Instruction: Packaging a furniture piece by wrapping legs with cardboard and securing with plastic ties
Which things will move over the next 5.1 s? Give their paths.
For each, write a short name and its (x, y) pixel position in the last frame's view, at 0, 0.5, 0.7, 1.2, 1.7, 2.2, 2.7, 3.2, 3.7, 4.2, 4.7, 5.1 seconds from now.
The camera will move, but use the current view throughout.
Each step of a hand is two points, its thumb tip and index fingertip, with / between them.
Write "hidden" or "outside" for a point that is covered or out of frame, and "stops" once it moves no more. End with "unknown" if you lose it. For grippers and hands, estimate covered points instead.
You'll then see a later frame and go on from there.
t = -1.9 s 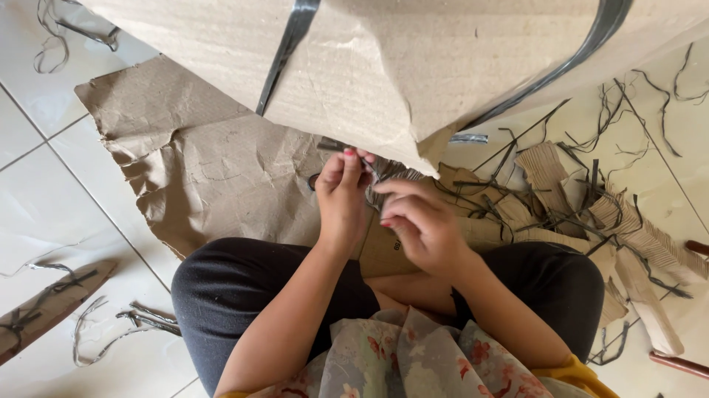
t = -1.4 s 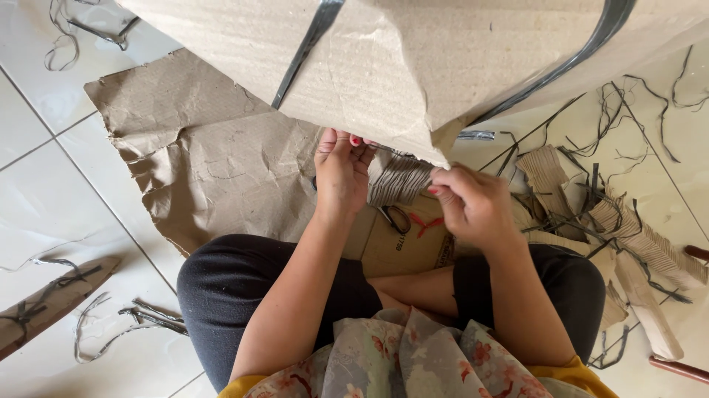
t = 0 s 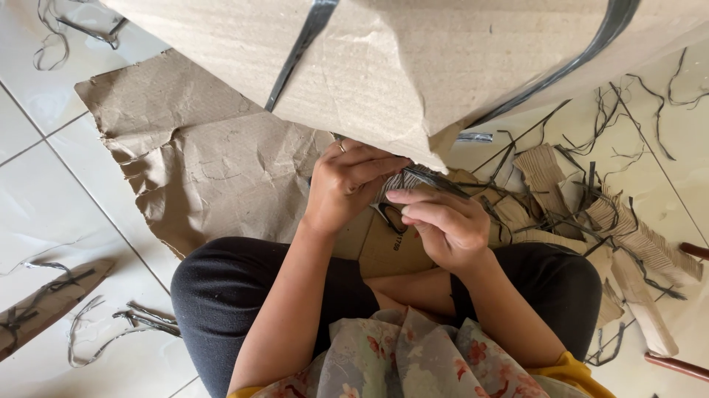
grey-black plastic tie strip: (419, 174) (403, 167) (401, 168) (400, 177) (397, 173) (392, 171) (401, 166) (431, 148) stops
thin black plastic tie strip: hidden hidden hidden hidden hidden hidden hidden (446, 160) (429, 165) (445, 149) (445, 187) (494, 145)
left hand: (396, 163)/(405, 161) (397, 165)/(394, 163) (388, 165)/(379, 164) (386, 168)/(373, 162) (386, 169)/(348, 128) (376, 173)/(355, 151) (382, 145)/(355, 130) (368, 187)/(357, 176) (402, 250)/(394, 234) (383, 228)/(375, 213) (403, 221)/(403, 205) (370, 215)/(363, 201)
right hand: (408, 208)/(405, 215) (405, 170)/(405, 170) (403, 167)/(407, 172) (409, 162)/(411, 171) (402, 169)/(402, 170) (406, 169)/(411, 182) (430, 162)/(427, 175) (481, 228)/(476, 221) (427, 194)/(434, 187) (450, 170)/(445, 168) (457, 166)/(452, 163) (502, 149)/(501, 143)

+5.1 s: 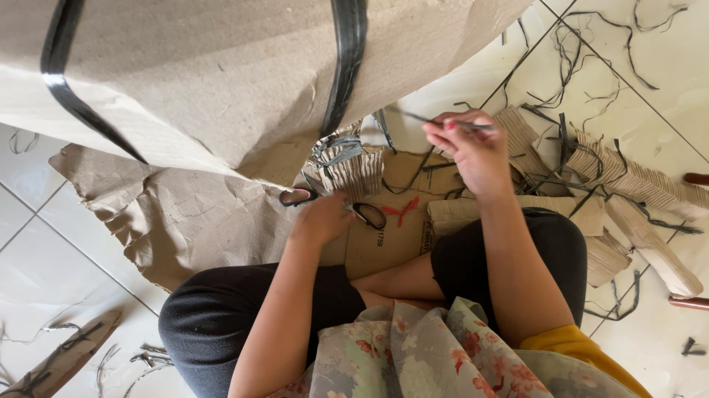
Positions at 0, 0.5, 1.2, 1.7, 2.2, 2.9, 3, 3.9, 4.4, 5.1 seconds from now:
thin black plastic tie strip: (445, 123) (426, 133) (418, 164) (410, 138) (387, 129) (377, 139) (378, 139) (364, 160) (359, 176) (361, 179)
left hand: (350, 216)/(343, 204) (312, 181)/(309, 178) (318, 183)/(310, 189) (308, 177)/(311, 187) (313, 158)/(318, 164) (305, 158)/(316, 156) (309, 160)/(318, 156) (317, 175)/(328, 182) (334, 185)/(339, 202) (346, 181)/(353, 173)
right hand: (451, 125)/(448, 121) (430, 135)/(426, 136) (394, 175)/(402, 154) (397, 135)/(398, 129) (374, 129)/(372, 122) (380, 138)/(375, 134) (381, 140)/(376, 135) (377, 161)/(370, 162) (370, 173)/(361, 176) (370, 175)/(360, 167)

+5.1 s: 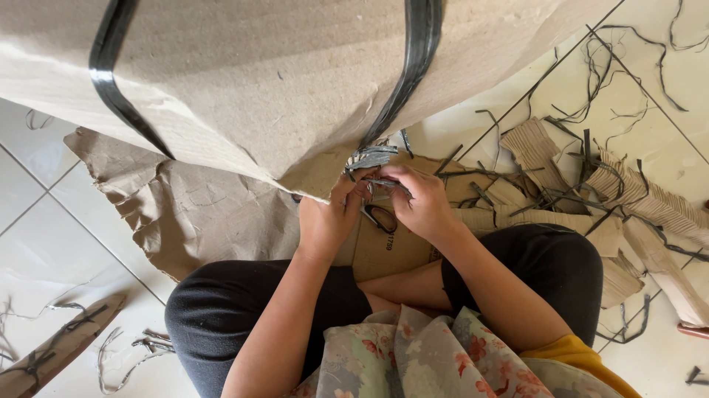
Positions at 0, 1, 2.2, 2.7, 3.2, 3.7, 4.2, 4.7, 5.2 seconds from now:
left hand: (362, 184)/(370, 177) (368, 187)/(377, 174) (370, 185)/(376, 175) (369, 187)/(375, 176) (366, 184)/(374, 176) (363, 181)/(379, 177) (379, 179)/(380, 173) (366, 183)/(374, 174) (362, 193)/(371, 188)
right hand: (387, 180)/(378, 171) (379, 181)/(372, 176) (381, 179)/(383, 177) (380, 180)/(379, 178) (383, 178)/(380, 180) (383, 179)/(380, 179) (383, 180)/(382, 179) (381, 174)/(380, 172) (369, 178)/(371, 174)

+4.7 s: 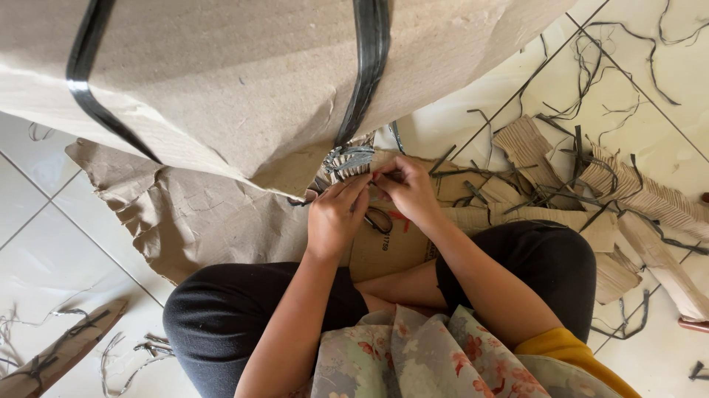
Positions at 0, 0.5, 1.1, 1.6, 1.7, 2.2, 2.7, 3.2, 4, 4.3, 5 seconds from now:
thin black plastic tie strip: (373, 180) (366, 184) (365, 189) (365, 186) (363, 188) (364, 189) (361, 190) (365, 194) (352, 187) (359, 182) (345, 193)
left hand: (362, 188)/(370, 178) (358, 198)/(367, 193) (358, 202)/(371, 201) (358, 200)/(371, 198) (359, 203)/(370, 201) (361, 199)/(365, 199) (361, 199)/(361, 199) (363, 195)/(362, 193) (323, 179)/(323, 180) (330, 180)/(330, 180) (336, 181)/(329, 175)
right hand: (378, 178)/(377, 176) (365, 183)/(368, 179) (368, 190)/(368, 183) (368, 188)/(371, 177) (370, 187)/(374, 173) (372, 186)/(369, 181) (369, 194)/(367, 185) (379, 182)/(377, 180) (384, 200)/(373, 201) (395, 177)/(383, 182) (338, 219)/(337, 212)

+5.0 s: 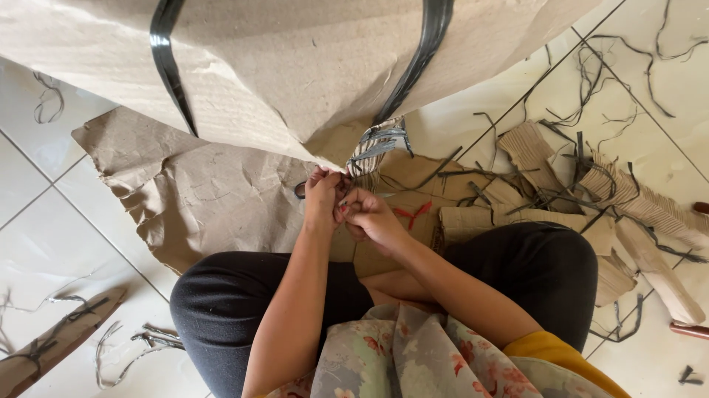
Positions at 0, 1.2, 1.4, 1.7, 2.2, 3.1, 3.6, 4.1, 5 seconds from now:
thin black plastic tie strip: (349, 186) (365, 190) (365, 190) (357, 180) (346, 173) (351, 173) stops
left hand: (339, 175)/(333, 169) (358, 185)/(362, 184) (354, 186)/(364, 184) (359, 182)/(363, 178) (348, 178)/(354, 173) (345, 172)/(351, 170) (337, 161)/(342, 163) stops
right hand: (342, 210)/(342, 203) (374, 212)/(367, 211) (374, 209)/(370, 206) (362, 196)/(364, 182) (352, 185)/(354, 185) (360, 181)/(356, 186) (357, 182)/(357, 178) (358, 183)/(361, 190) (363, 181)/(351, 184)

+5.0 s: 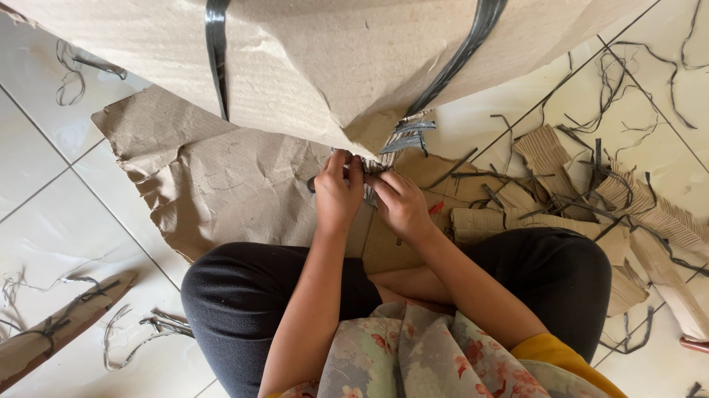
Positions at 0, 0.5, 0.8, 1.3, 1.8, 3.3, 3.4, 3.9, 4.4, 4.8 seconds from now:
left hand: (354, 159)/(353, 157) (361, 183)/(354, 160) (362, 180)/(355, 156) (360, 181)/(344, 138) (357, 181)/(346, 145) (358, 183)/(352, 171) (360, 189)/(354, 170) (354, 185)/(351, 159) (358, 177)/(358, 172) (357, 170)/(354, 167)

